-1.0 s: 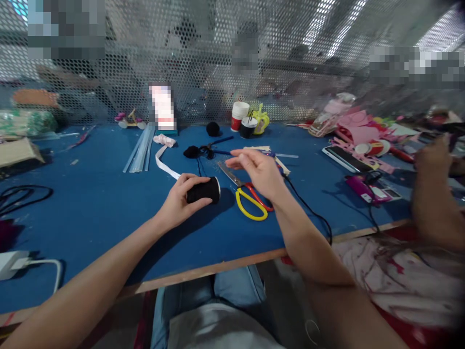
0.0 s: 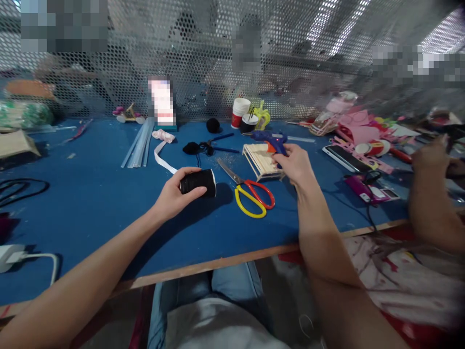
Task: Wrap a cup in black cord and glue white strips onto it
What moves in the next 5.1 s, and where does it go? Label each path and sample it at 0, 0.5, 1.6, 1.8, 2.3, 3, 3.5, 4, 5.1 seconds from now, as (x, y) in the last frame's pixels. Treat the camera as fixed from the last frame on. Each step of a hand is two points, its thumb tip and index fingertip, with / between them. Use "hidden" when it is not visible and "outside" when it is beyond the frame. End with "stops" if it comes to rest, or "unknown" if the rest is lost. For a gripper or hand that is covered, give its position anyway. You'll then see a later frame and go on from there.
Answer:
blue hot glue gun: (272, 142) (242, 162) (248, 180) (248, 180) (249, 179) (249, 181) (250, 179) (251, 178) (253, 175)
right hand: (274, 156)/(274, 152) (239, 180)/(233, 183) (239, 190)/(240, 187) (240, 192)/(242, 191) (242, 190)/(241, 187) (242, 191)/(245, 192) (243, 190)/(243, 187) (244, 188)/(243, 185) (244, 185)/(244, 183)

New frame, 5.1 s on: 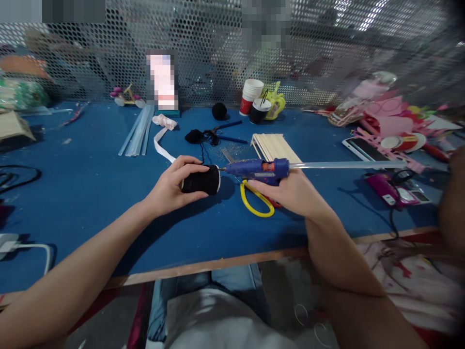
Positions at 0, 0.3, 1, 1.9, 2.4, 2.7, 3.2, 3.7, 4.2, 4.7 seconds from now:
cup wrapped in black cord: (201, 180) (201, 178) (201, 179) (200, 177) (198, 178) (200, 178) (199, 179) (203, 182) (205, 185) (207, 191)
blue hot glue gun: (263, 171) (263, 172) (263, 170) (262, 174) (262, 175) (271, 157) (274, 138) (281, 150) stops
left hand: (207, 193)/(208, 170) (206, 192)/(207, 168) (207, 192)/(207, 168) (207, 190)/(205, 167) (206, 186)/(201, 165) (208, 190)/(205, 167) (207, 190)/(204, 167) (209, 198)/(206, 160) (211, 200)/(205, 163) (215, 203)/(210, 177)
right hand: (251, 182)/(251, 178) (250, 184)/(251, 181) (249, 182)/(250, 178) (250, 186)/(251, 183) (250, 187)/(253, 186) (259, 172)/(261, 173) (276, 141)/(286, 154) (237, 149)/(238, 165) (215, 155)/(217, 158) (226, 151)/(230, 155)

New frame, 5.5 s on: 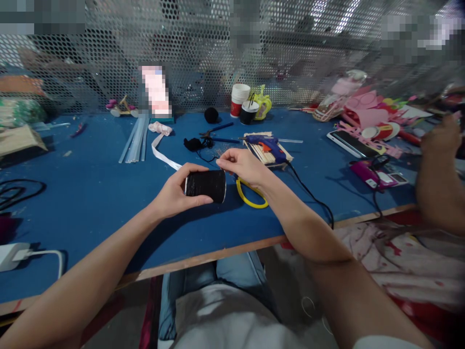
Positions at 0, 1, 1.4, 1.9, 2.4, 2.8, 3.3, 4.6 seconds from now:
cup wrapped in black cord: (206, 185) (200, 175) (200, 170) (205, 178) (211, 187) (214, 189) (216, 192) (201, 177)
blue hot glue gun: (270, 145) (270, 145) (270, 145) (270, 145) (270, 145) (270, 145) (270, 145) (269, 131)
left hand: (212, 199)/(207, 172) (209, 187)/(199, 164) (207, 184)/(197, 157) (212, 188)/(204, 167) (217, 200)/(212, 175) (218, 201)/(210, 177) (219, 202)/(208, 173) (207, 184)/(204, 164)
right hand: (216, 162)/(221, 166) (219, 152)/(223, 167) (209, 176)/(214, 176) (219, 160)/(224, 172) (217, 172)/(218, 173) (219, 161)/(214, 163) (229, 146)/(208, 166) (269, 147)/(274, 134)

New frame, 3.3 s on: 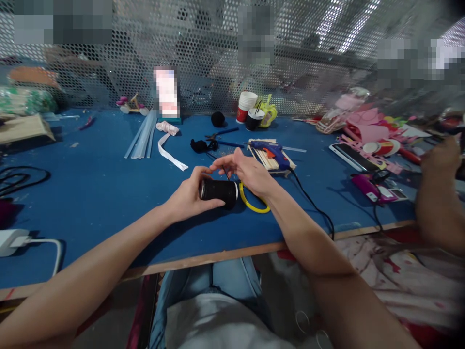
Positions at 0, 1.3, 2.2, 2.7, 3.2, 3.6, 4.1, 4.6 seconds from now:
cup wrapped in black cord: (219, 193) (206, 177) (197, 174) (197, 176) (198, 175) stops
blue hot glue gun: (273, 152) (275, 138) (251, 171) (248, 176) (250, 174) (252, 174) (254, 175) (256, 173)
left hand: (222, 203)/(213, 174) (212, 185)/(209, 165) (205, 178)/(200, 166) (204, 178)/(200, 166) (206, 178)/(201, 166) (207, 181)/(202, 166) (207, 183)/(202, 164) (206, 186)/(206, 165)
right hand: (237, 148)/(214, 167) (273, 153)/(279, 142) (244, 181)/(245, 180) (243, 184)/(242, 182) (245, 182)/(245, 184) (249, 184)/(243, 182) (248, 185)/(245, 184) (248, 183)/(249, 186)

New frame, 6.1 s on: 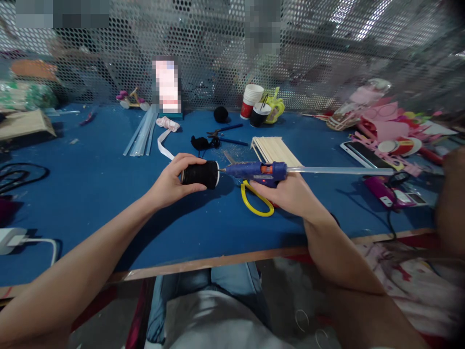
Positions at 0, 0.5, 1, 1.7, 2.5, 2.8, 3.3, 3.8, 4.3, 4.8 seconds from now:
cup wrapped in black cord: (200, 174) (199, 174) (199, 174) (203, 177) (197, 171) (199, 173) (201, 176) (206, 182) (208, 184) (209, 189)
blue hot glue gun: (261, 173) (258, 176) (260, 174) (261, 169) (275, 152) (291, 135) (269, 146) (278, 152) stops
left hand: (207, 187)/(206, 164) (205, 183)/(202, 161) (205, 184)/(202, 162) (207, 191)/(209, 168) (204, 180)/(199, 159) (205, 182)/(201, 161) (208, 187)/(205, 163) (212, 198)/(212, 162) (213, 197)/(210, 164) (215, 200)/(213, 175)
right hand: (254, 181)/(255, 186) (253, 186)/(253, 190) (254, 183)/(252, 188) (253, 178)/(256, 184) (261, 168)/(265, 169) (282, 143)/(286, 150) (278, 146)/(284, 147) (212, 178)/(218, 181) (225, 165)/(223, 159) (227, 164)/(224, 159)

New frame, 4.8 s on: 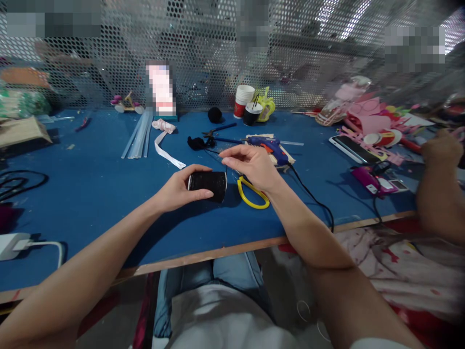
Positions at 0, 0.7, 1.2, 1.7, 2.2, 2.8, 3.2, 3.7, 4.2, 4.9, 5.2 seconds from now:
cup wrapped in black cord: (208, 185) (209, 183) (208, 182) (197, 169) (199, 167) (204, 176) (207, 182) (211, 187) (207, 182) (201, 174) (198, 168)
blue hot glue gun: (271, 148) (271, 148) (271, 148) (271, 148) (271, 148) (271, 148) (271, 148) (271, 148) (266, 144) (270, 129) (251, 146)
left hand: (213, 194)/(211, 172) (213, 197)/(212, 170) (212, 197)/(212, 170) (204, 178)/(197, 157) (203, 174)/(199, 156) (209, 185)/(204, 162) (213, 191)/(209, 168) (214, 198)/(214, 169) (210, 193)/(210, 168) (206, 186)/(204, 161) (202, 181)/(201, 156)
right hand: (223, 160)/(220, 156) (222, 163)/(220, 160) (221, 164)/(219, 161) (224, 151)/(218, 157) (208, 179)/(209, 177) (215, 163)/(221, 169) (217, 164)/(218, 167) (211, 173)/(213, 167) (271, 149)/(274, 148) (263, 147)/(265, 149) (240, 160)/(239, 164)

